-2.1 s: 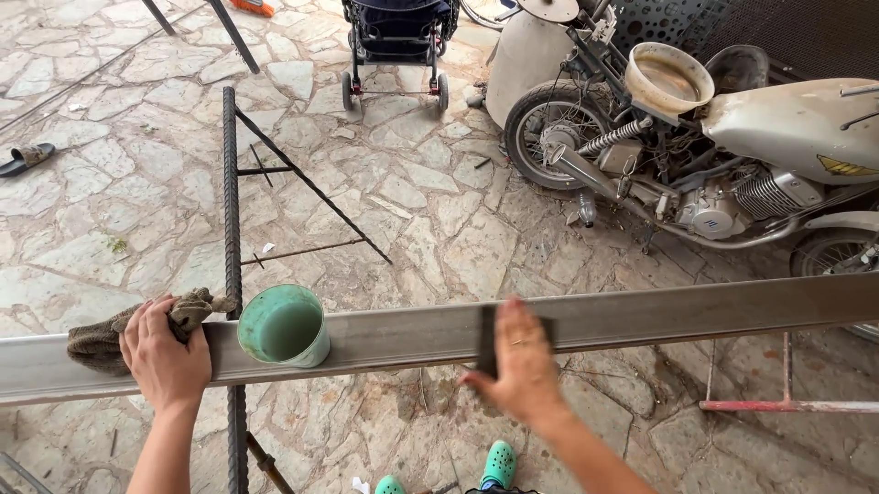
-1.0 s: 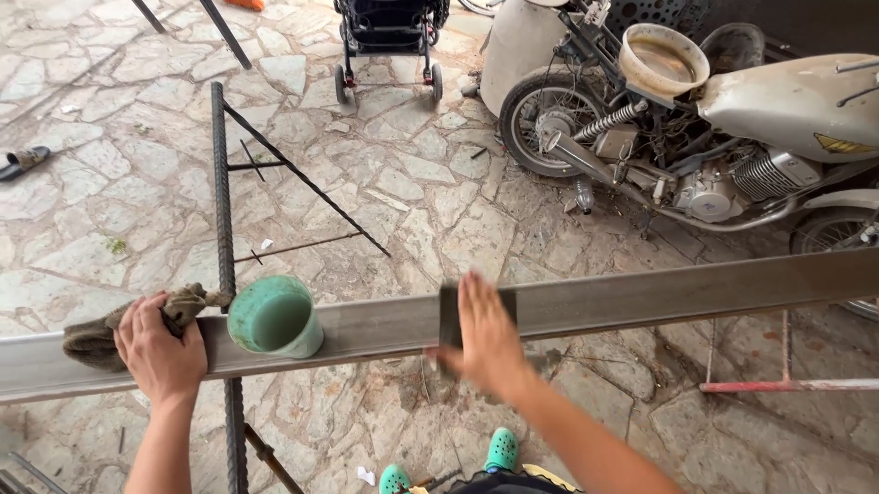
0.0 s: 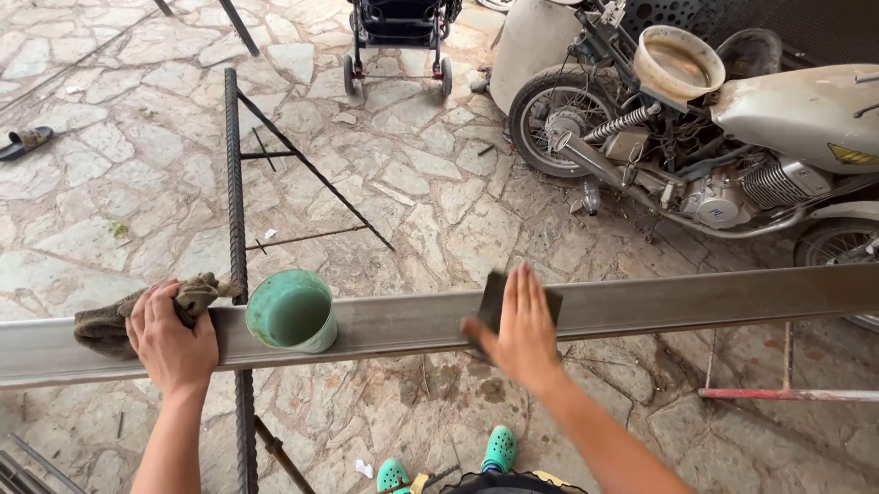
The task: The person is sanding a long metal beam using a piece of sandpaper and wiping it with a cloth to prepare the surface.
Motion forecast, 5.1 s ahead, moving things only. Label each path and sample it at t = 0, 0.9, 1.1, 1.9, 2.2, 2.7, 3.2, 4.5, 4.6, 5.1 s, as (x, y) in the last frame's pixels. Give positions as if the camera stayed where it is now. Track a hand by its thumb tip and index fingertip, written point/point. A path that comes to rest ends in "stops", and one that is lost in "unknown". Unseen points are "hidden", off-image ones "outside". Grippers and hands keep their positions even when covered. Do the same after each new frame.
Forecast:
dark sandpaper sheet: (516, 314) (416, 307) (442, 342) (497, 343) (485, 344) (500, 306) (487, 332) (529, 363) (592, 329) (593, 302)
olive-brown cloth rag: (146, 316) (145, 318) (147, 320) (143, 323) (141, 323) (147, 323) (145, 322) (145, 320) (148, 320) (171, 306)
right hand: (455, 324)/(506, 272) (375, 360)/(404, 279) (394, 404)/(413, 306) (443, 380)/(479, 302) (457, 369)/(459, 297) (434, 331)/(475, 270) (428, 358)/(474, 285) (469, 393)/(512, 319) (520, 336)/(577, 286) (522, 295)/(577, 259)

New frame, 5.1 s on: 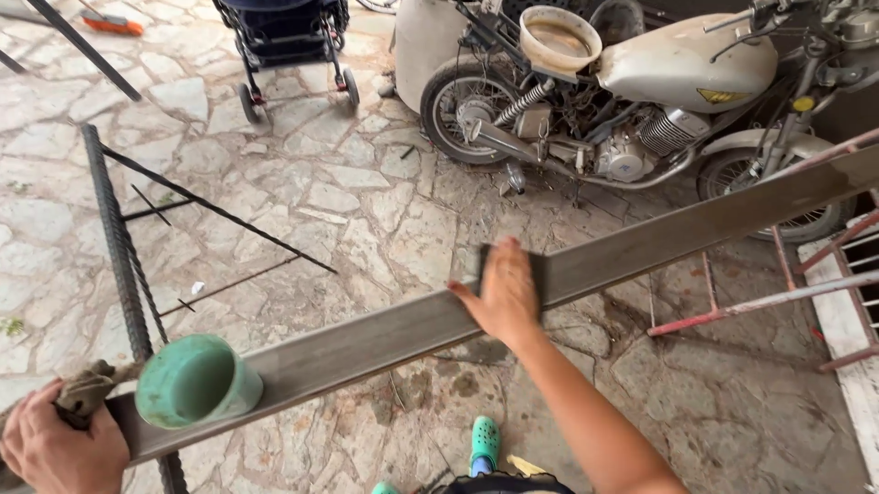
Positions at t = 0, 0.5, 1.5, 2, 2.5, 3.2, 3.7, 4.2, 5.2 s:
dark sandpaper sheet: (511, 283) (453, 341) (388, 360) (351, 327) (330, 340) (355, 360) (365, 356) (390, 353) (452, 341)
olive-brown cloth rag: (62, 402) (63, 408) (25, 429) (23, 428) (24, 428) (26, 432) (17, 431) (154, 401) (349, 359)
left hand: (91, 401)/(59, 383) (90, 399)/(59, 384) (96, 408)/(68, 390) (95, 410)/(69, 388) (98, 411)/(68, 388) (96, 408)/(69, 386) (44, 420)/(46, 394) unknown
right hand: (443, 293)/(489, 245) (407, 373)/(435, 289) (347, 432)/(347, 328) (293, 404)/(313, 307) (277, 423)/(292, 322) (315, 407)/(329, 318) (315, 407)/(340, 318) (350, 412)/(370, 318) (438, 406)/(427, 317)

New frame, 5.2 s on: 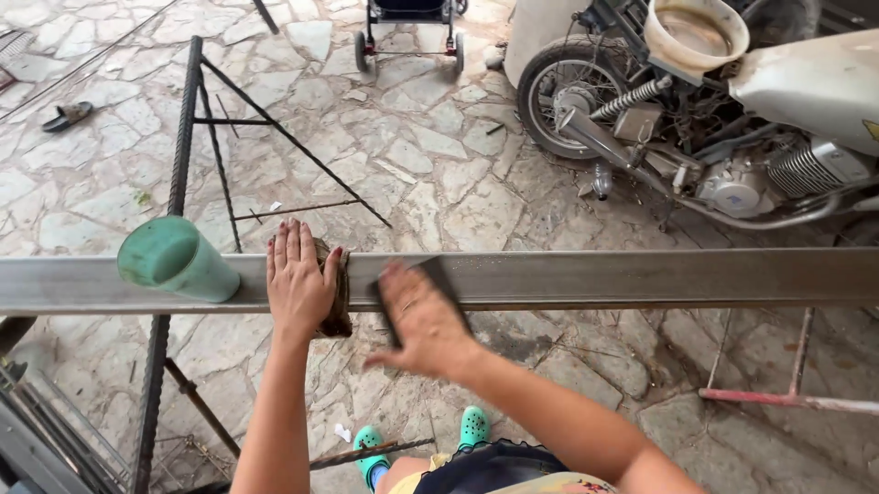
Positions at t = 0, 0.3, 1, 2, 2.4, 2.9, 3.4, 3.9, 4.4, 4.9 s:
dark sandpaper sheet: (419, 302) (475, 298) (464, 281) (448, 280) (396, 288) (408, 278) (411, 291) (393, 280) (253, 204) (160, 249)
olive-brown cloth rag: (325, 288) (328, 286) (328, 290) (331, 292) (322, 293) (319, 294) (322, 293) (321, 291) (335, 295) (338, 306)
left hand: (343, 250)/(306, 227) (346, 256)/(304, 229) (346, 349)/(337, 241) (367, 293)/(345, 245) (363, 291)/(339, 251) (352, 283)/(332, 240) (352, 278)/(334, 243) (351, 278)/(333, 244) (352, 265)/(339, 246) (343, 266)/(339, 256)
right hand: (379, 354)/(399, 271) (429, 341)/(458, 257) (415, 335)/(439, 250) (393, 321)/(418, 254) (350, 326)/(370, 258) (355, 306)/(384, 242) (423, 358)/(456, 298) (406, 306)/(421, 290) (251, 191)/(280, 223) (136, 247)/(175, 254)

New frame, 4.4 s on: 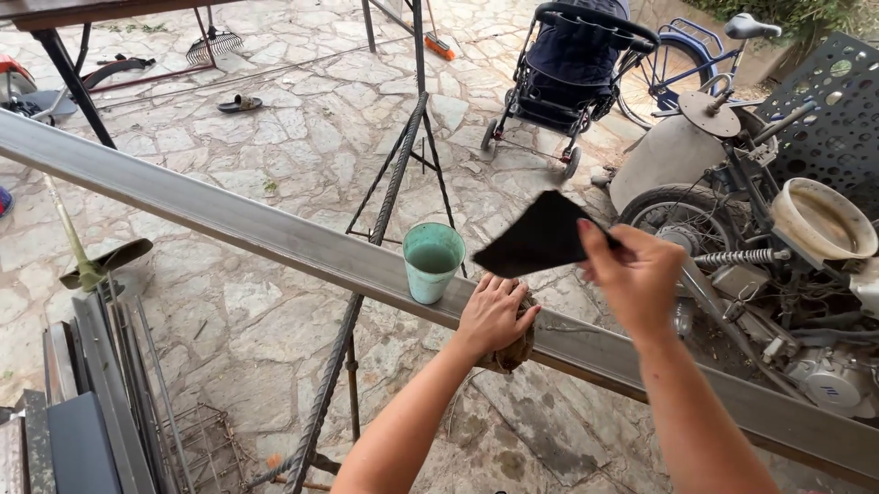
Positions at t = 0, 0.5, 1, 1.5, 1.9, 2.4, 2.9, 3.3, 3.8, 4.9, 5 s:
dark sandpaper sheet: (541, 236) (430, 242) (422, 258) (450, 235) (642, 349) (634, 368) (695, 379) (757, 418) (729, 389) (634, 380) (641, 377)
right hand: (583, 229)/(587, 259) (440, 235)/(458, 250) (424, 255)/(435, 255) (485, 228)/(490, 237) (690, 385)/(681, 370) (583, 352)/(633, 328) (629, 354)/(697, 352) (678, 373)/(747, 370) (671, 355)/(746, 367) (581, 386)/(642, 336) (584, 395)/(622, 341)

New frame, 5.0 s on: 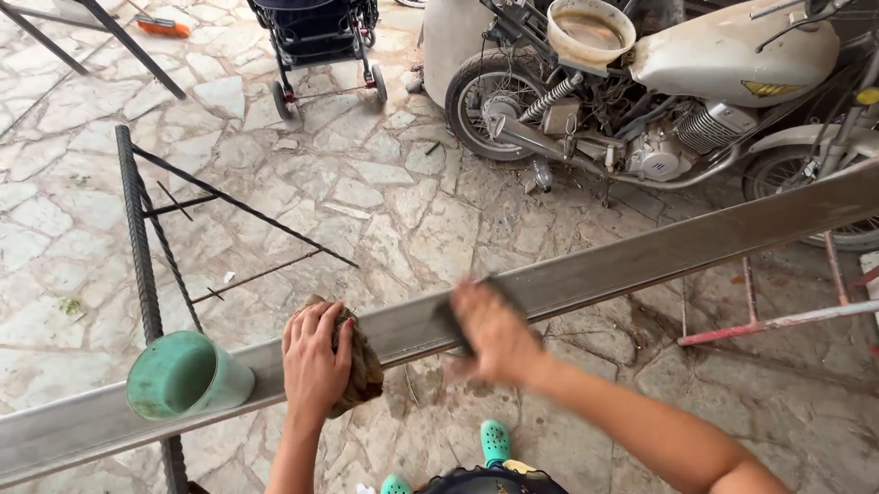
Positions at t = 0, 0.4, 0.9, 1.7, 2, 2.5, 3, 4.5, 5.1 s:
dark sandpaper sheet: (483, 317) (439, 355) (473, 321) (438, 353) (487, 303) (435, 343) (445, 338) (542, 268) (546, 302)
left hand: (347, 321)/(340, 302) (342, 319)/(339, 304) (338, 321)/(337, 306) (341, 320)/(334, 303) (339, 321)/(334, 303) (338, 321)/(333, 303) (338, 322)/(331, 303) (336, 324)/(328, 304) (346, 318)/(302, 293)
right hand: (438, 381)/(449, 296) (404, 406)/(405, 312) (424, 350)/(460, 278) (408, 386)/(437, 303) (462, 334)/(479, 276) (394, 382)/(429, 294) (405, 375)/(433, 292) (477, 290)/(538, 237) (497, 343)/(531, 261)

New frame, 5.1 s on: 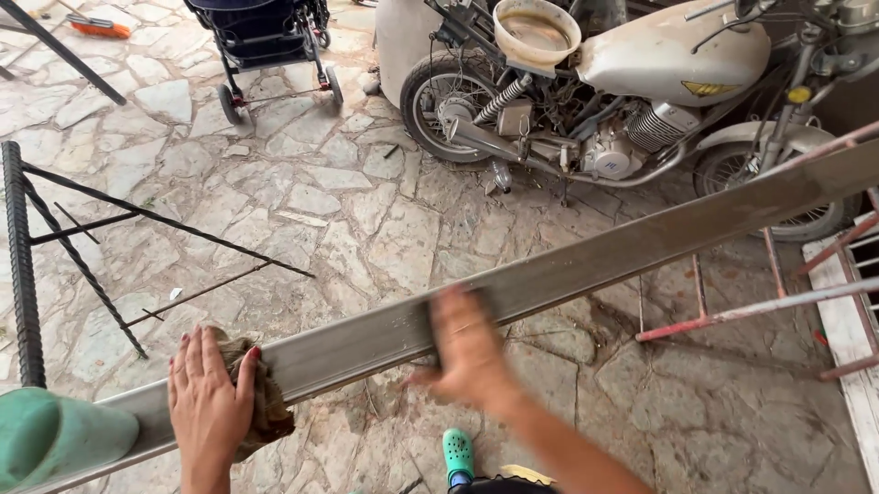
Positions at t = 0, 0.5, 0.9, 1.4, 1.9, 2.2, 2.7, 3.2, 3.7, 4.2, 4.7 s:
dark sandpaper sheet: (460, 327) (499, 287) (462, 303) (392, 315) (328, 342) (530, 280) (542, 278) (523, 273) (500, 284) (497, 280) (507, 289)
left hand: (252, 353)/(205, 327) (253, 349)/(207, 330) (253, 357)/(209, 334) (269, 361)/(221, 339) (261, 354)/(221, 339) (275, 355)/(227, 341) (297, 434)/(202, 333) (282, 373)/(216, 337) (273, 363)/(223, 328) stops
right hand: (407, 375)/(446, 282) (429, 339)/(471, 259) (410, 362)/(439, 280) (364, 397)/(361, 303) (305, 432)/(301, 334) (470, 310)/(504, 253) (474, 286)/(532, 247) (467, 282)/(512, 259) (442, 297)/(499, 248) (454, 284)/(497, 253) (469, 301)/(510, 259)

